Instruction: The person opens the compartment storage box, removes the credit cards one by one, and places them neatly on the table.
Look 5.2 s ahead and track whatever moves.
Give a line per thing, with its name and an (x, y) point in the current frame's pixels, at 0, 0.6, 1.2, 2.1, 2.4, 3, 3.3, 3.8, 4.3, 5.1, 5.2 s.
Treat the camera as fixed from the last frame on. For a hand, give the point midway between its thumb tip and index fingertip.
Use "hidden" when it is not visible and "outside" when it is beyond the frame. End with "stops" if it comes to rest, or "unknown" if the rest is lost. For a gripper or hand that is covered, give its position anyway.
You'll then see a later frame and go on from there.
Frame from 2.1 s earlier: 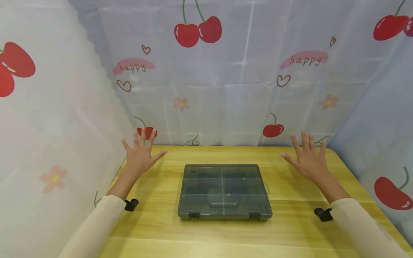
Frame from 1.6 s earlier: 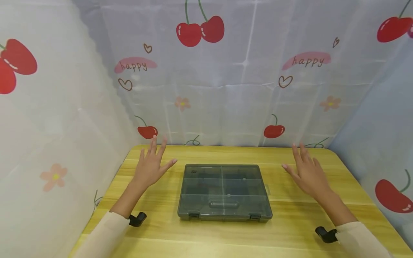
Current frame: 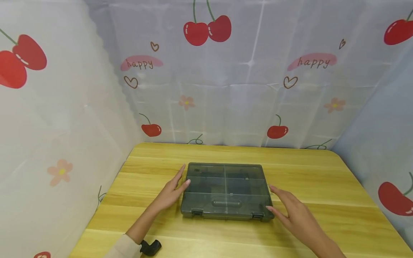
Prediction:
left hand: (189, 173) (190, 178) stops
right hand: (270, 198) (262, 215) (264, 219) (264, 222) (263, 224) (256, 221) (245, 214) (218, 218) (205, 216) (201, 214) (201, 214)

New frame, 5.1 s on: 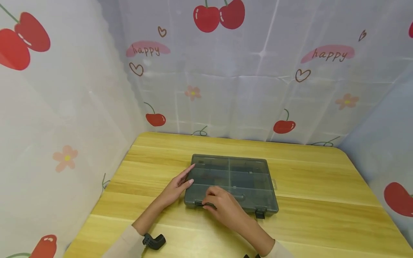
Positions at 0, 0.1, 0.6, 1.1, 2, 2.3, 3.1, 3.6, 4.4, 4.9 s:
right hand: (204, 207) (205, 207) (204, 207) (205, 206) (205, 205) (204, 205) (204, 212) (204, 212) (212, 206) (237, 193)

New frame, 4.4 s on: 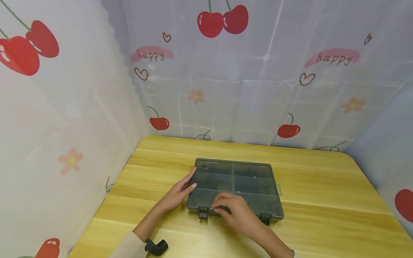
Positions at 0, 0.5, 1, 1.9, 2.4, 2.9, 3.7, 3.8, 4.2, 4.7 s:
translucent gray compartment storage box: (234, 189) (233, 189) (233, 190) (233, 191) (233, 192) (233, 193) (233, 196) stops
left hand: (197, 176) (193, 182) (191, 195) (190, 201) (190, 202) (189, 201) (189, 200) (190, 200) (190, 196) (191, 188)
right hand: (215, 211) (241, 197) (268, 200) (277, 211) (278, 210) (282, 207) (286, 208) (288, 207) (290, 204) (293, 194)

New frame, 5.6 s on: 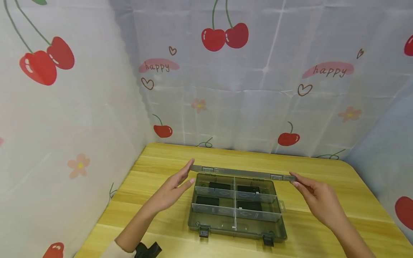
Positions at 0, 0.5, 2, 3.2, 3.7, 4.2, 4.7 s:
translucent gray compartment storage box: (236, 200) (235, 198) (236, 192) stops
left hand: (196, 168) (198, 160) (201, 164) (202, 161) (202, 162) stops
right hand: (294, 177) (293, 167) (278, 169) (273, 171) (273, 171) stops

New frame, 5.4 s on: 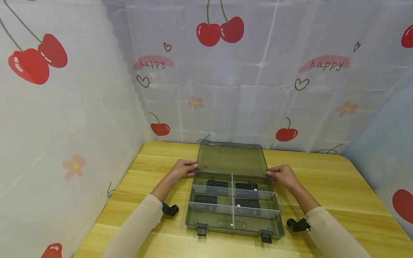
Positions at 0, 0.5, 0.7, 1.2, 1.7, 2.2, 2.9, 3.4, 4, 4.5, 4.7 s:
left hand: (199, 164) (195, 163) (191, 164) (190, 174) (193, 180) stops
right hand: (269, 172) (269, 172) (269, 172) (269, 172) (270, 173) (272, 173) (266, 176) (262, 179) (257, 184) stops

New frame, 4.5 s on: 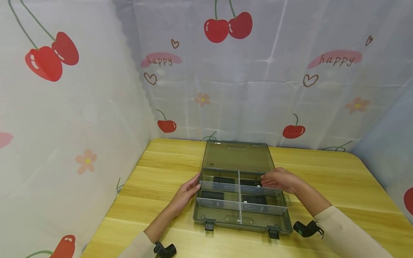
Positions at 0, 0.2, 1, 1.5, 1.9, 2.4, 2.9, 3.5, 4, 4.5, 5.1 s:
black credit card: (251, 183) (250, 183) (251, 183) (251, 182) (251, 180) (249, 180) (249, 179) (249, 179) (250, 180) (252, 179) (254, 174)
right hand: (264, 179) (263, 179) (264, 179) (264, 176) (262, 174) (259, 174) (257, 175) (258, 177) (259, 177) (262, 176) (267, 170)

